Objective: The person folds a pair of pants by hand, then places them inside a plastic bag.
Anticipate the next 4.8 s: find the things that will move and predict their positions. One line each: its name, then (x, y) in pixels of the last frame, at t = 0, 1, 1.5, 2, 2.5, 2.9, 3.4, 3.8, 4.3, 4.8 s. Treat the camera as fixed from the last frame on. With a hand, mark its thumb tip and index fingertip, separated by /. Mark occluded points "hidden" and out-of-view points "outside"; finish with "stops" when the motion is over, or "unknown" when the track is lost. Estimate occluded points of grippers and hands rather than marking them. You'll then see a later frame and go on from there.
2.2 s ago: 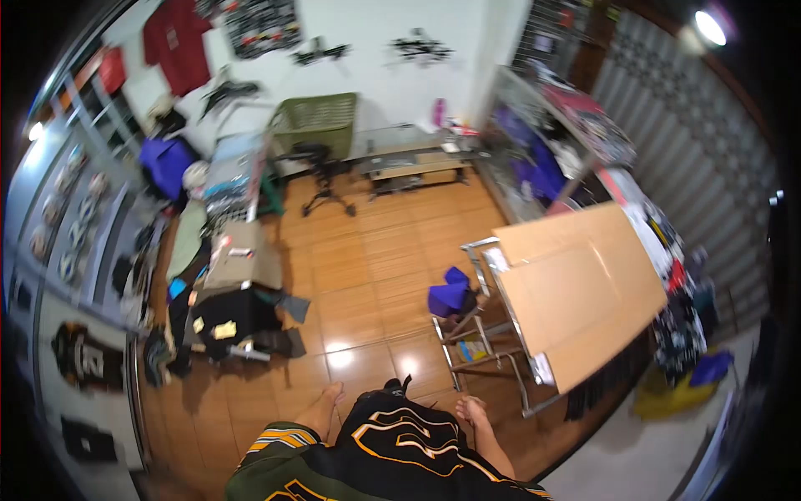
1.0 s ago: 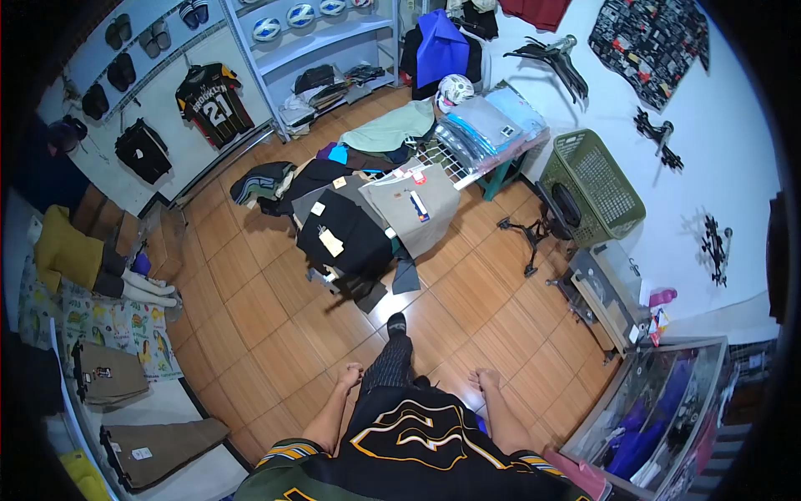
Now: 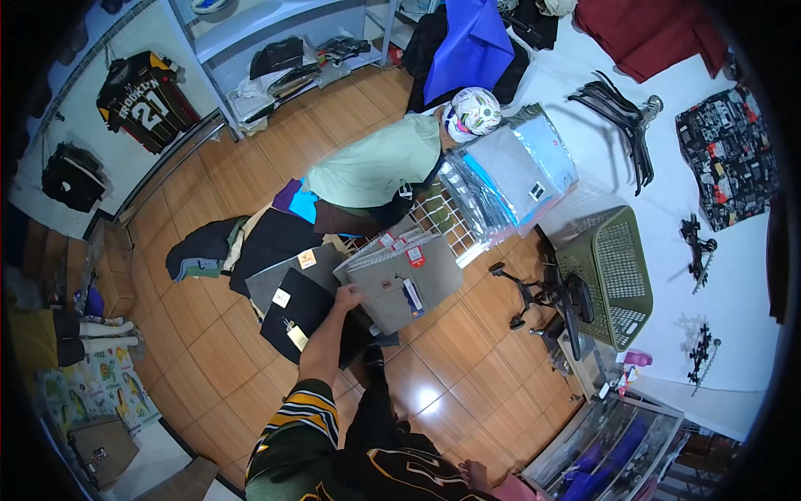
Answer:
khaki pants with tags: (400, 283) (419, 296) (470, 379) (456, 469) outside outside outside outside outside outside
left hand: (366, 295)/(357, 289) (425, 340)/(424, 336) (471, 429)/(472, 431) outside outside outside outside outside outside outside
right hand: (467, 460)/(462, 462) (493, 352)/(490, 352) (490, 325)/(481, 316) (453, 429)/(444, 428) outside outside outside outside outside outside

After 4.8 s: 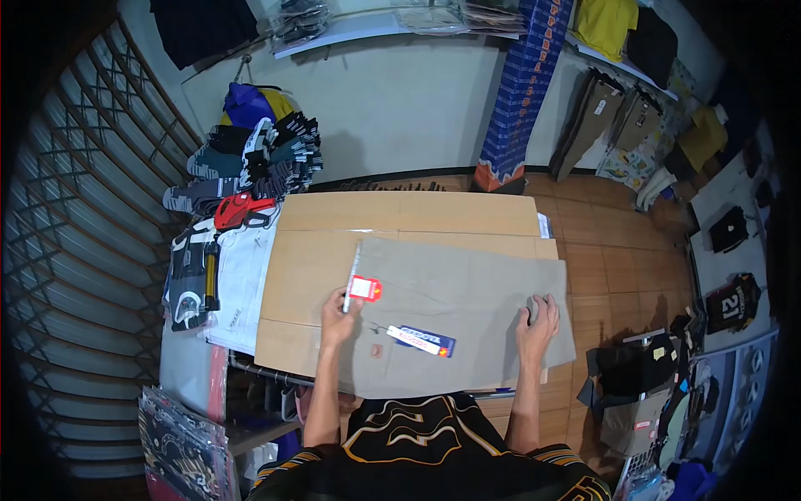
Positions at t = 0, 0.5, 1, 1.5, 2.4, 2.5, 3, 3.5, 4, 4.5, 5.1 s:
khaki pants with tags: (451, 316) (397, 313) (388, 307) (387, 307) (392, 307) (391, 308) (326, 342) (317, 351) (317, 351) (329, 308) (335, 304)
cardboard folding board: (407, 278) (407, 278) (407, 278) (407, 278) (413, 284) (413, 284) (397, 273) (390, 272) (428, 267) (416, 279) (416, 279)
left hand: (362, 300)/(353, 289) (307, 296)/(302, 289) (299, 291)/(292, 282) (300, 292)/(291, 281) (301, 294)/(291, 283) (299, 295)/(289, 284) (276, 321)/(272, 312) (278, 319)/(273, 314) (281, 321)/(273, 314) (329, 336)/(310, 318) (350, 325)/(313, 306)
right hand: (525, 310)/(535, 298) (477, 303)/(499, 288) (466, 299)/(488, 283) (472, 298)/(495, 281) (584, 339)/(582, 325) (574, 343)/(559, 314) (382, 333)/(385, 311) (370, 330)/(370, 315) (395, 333)/(402, 343) (372, 292)/(372, 280) (358, 271)/(359, 251)

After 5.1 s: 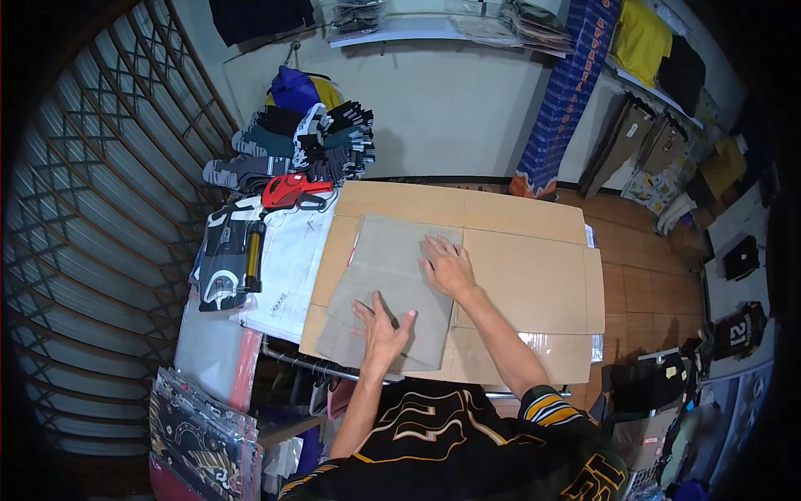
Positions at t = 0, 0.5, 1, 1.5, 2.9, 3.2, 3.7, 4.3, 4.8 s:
khaki pants with tags: (396, 294) (408, 266) (420, 265) (416, 265) stops
clear plastic bag: hidden hidden hidden hidden (211, 349) (212, 347) (317, 318) (493, 311) (595, 252)
left hand: (415, 316)/(374, 294) (422, 264)/(387, 239) (437, 267)/(413, 232) (405, 295)/(393, 276) (235, 359)/(236, 358) (224, 366)/(224, 367) (332, 308)/(328, 312) (538, 323)/(538, 316) (567, 307)/(573, 300)
right hand: (424, 262)/(425, 242) (447, 303)/(465, 279) (448, 326)/(470, 299) (450, 316)/(468, 295) (438, 267)/(456, 243) (438, 268)/(456, 244) (457, 283)/(467, 255) (557, 289)/(559, 270) (626, 304)/(627, 295)

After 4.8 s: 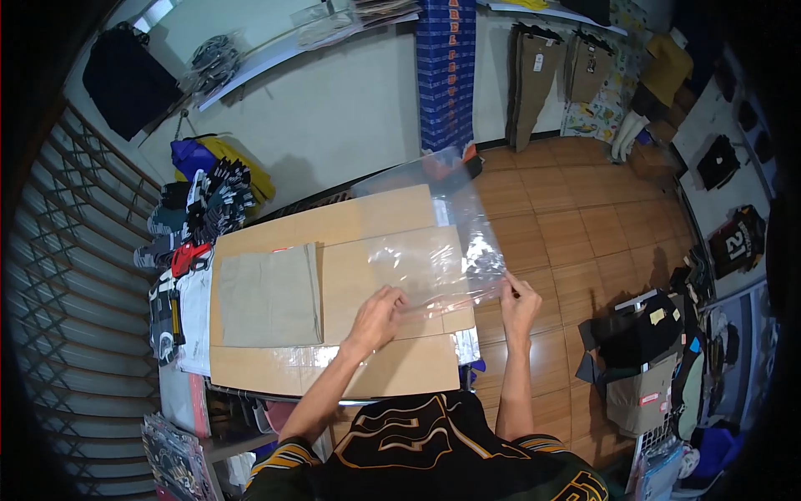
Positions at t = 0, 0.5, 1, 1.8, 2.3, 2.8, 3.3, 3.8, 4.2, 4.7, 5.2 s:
khaki pants with tags: (269, 297) (269, 297) (269, 297) (269, 297) (269, 297) (269, 297) (275, 294) (277, 299) (289, 295) stops
clear plastic bag: (428, 235) (509, 246) (489, 266) (449, 272) (424, 288) (402, 293) (386, 294) stops
left hand: (395, 312)/(402, 302) (454, 220)/(447, 217) (460, 216)/(452, 214) (423, 223)/(420, 220) (362, 240)/(363, 235) (327, 247)/(327, 243) (302, 280)/(299, 253) (317, 294)/(316, 265) (334, 290)/(334, 263) (318, 346)/(322, 310) (321, 346)/(322, 317)
right hand: (505, 283)/(505, 272) (520, 299)/(527, 293) (496, 312)/(504, 308) (454, 338)/(462, 335) (378, 348)/(384, 350) (336, 350)/(344, 354) (337, 326)/(344, 325) (339, 294)/(347, 299) (336, 305)/(343, 308) (344, 351)/(350, 347) (342, 351)/(349, 343)

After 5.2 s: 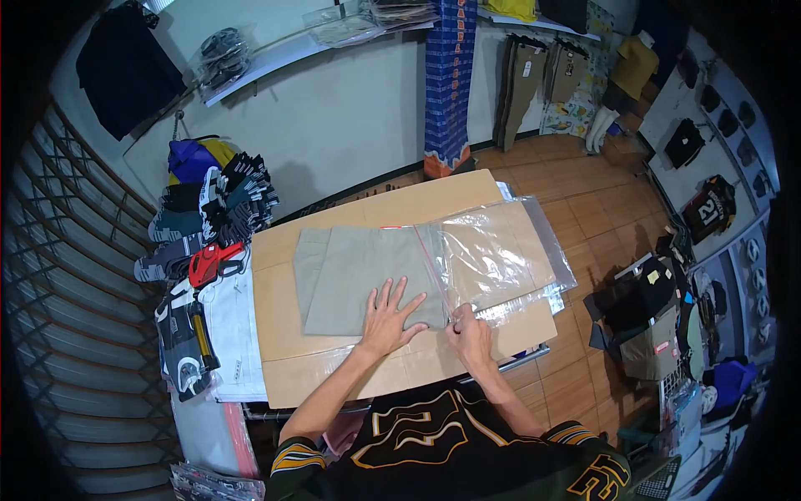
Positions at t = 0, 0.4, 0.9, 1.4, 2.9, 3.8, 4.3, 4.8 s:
khaki pants with tags: (372, 279) (376, 284) (376, 282) (423, 274) (510, 254) (506, 253) (586, 224) (626, 195)
clear plastic bag: (494, 257) (491, 258) (493, 257) (492, 258) (504, 255) (500, 255) (583, 226) (628, 197)
left hand: (424, 327)/(424, 295) (436, 320)/(432, 288) (354, 300)/(322, 282) (399, 313)/(371, 289) (461, 307)/(447, 265) (429, 300)/(424, 294) (433, 298)/(428, 292) (513, 270)/(482, 245)
right hand: (451, 326)/(459, 315) (443, 323)/(451, 311) (446, 320)/(454, 323) (440, 318)/(448, 320) (537, 288)/(539, 293) (549, 247)/(546, 244) (619, 217)/(619, 212) (674, 211)/(675, 193)

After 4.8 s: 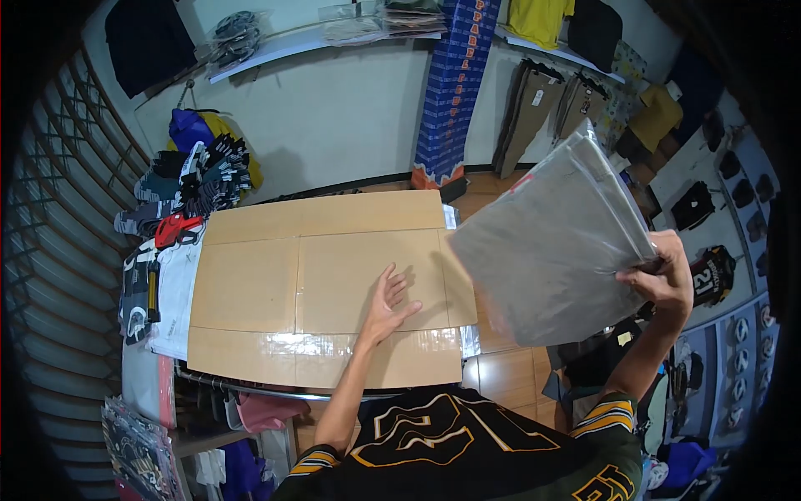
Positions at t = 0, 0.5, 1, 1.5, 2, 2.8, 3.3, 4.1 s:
khaki pants with tags: (561, 244) (416, 273) (386, 292) (395, 277) stops
clear plastic bag: (556, 247) (413, 279) (386, 297) (396, 283) (392, 291) stops
left hand: (418, 300)/(397, 267) (365, 346)/(358, 335) (365, 382)/(351, 362) (368, 355)/(356, 337) (342, 355)/(341, 348) (341, 357)/(337, 351) stops
right hand: (620, 276)/(629, 254) (447, 228)/(446, 209) (383, 295)/(379, 273) (394, 386)/(391, 378) (369, 383)/(365, 365) (359, 379)/(354, 361) (358, 371)/(353, 353) (362, 370)/(357, 353)

